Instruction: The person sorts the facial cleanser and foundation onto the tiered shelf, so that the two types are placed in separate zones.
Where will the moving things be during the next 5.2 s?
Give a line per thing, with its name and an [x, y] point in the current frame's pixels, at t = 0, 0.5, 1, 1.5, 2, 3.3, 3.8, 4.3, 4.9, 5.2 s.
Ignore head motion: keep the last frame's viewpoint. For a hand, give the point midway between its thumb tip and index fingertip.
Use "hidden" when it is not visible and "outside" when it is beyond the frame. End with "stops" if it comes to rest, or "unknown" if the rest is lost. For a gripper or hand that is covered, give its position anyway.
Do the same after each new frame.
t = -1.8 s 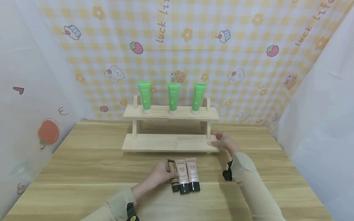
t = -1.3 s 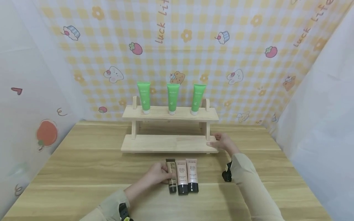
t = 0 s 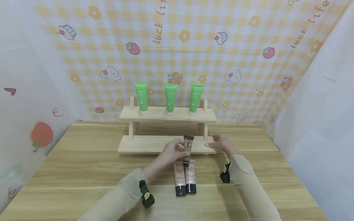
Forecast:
slim brown foundation tube: [188, 150] [191, 138] [194, 133] stops
pink BB cream tube: [180, 179] [180, 179] [180, 179] [180, 179] [180, 179] [179, 178] [180, 178] [180, 178] [174, 168] [171, 158]
left hand: [186, 150] [189, 137] [192, 132] [192, 135] [188, 138] [175, 172] [181, 180] [179, 183] [172, 170] [168, 159]

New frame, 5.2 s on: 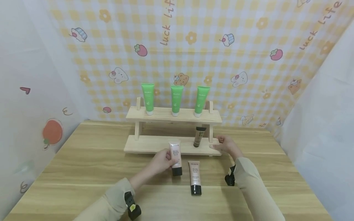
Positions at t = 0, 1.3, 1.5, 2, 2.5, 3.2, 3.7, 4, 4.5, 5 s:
pink BB cream tube: [176, 158] [174, 133] stops
pink BB cream tube: [195, 177] [195, 177] [195, 177] [195, 177] [195, 177] [195, 178] [196, 178] [197, 178] [195, 175] [185, 171]
left hand: [173, 160] [171, 133] [172, 134] [171, 138] [172, 150] [193, 175] [197, 176] [196, 176] [194, 176] [184, 169]

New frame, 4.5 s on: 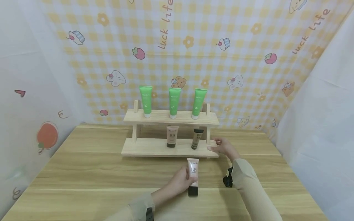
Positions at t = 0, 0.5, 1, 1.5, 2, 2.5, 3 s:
pink BB cream tube: [193, 177] [183, 173] [164, 161] [150, 145] [146, 136] stops
left hand: [193, 177] [182, 171] [162, 162] [148, 146] [144, 138] [142, 138] [132, 142]

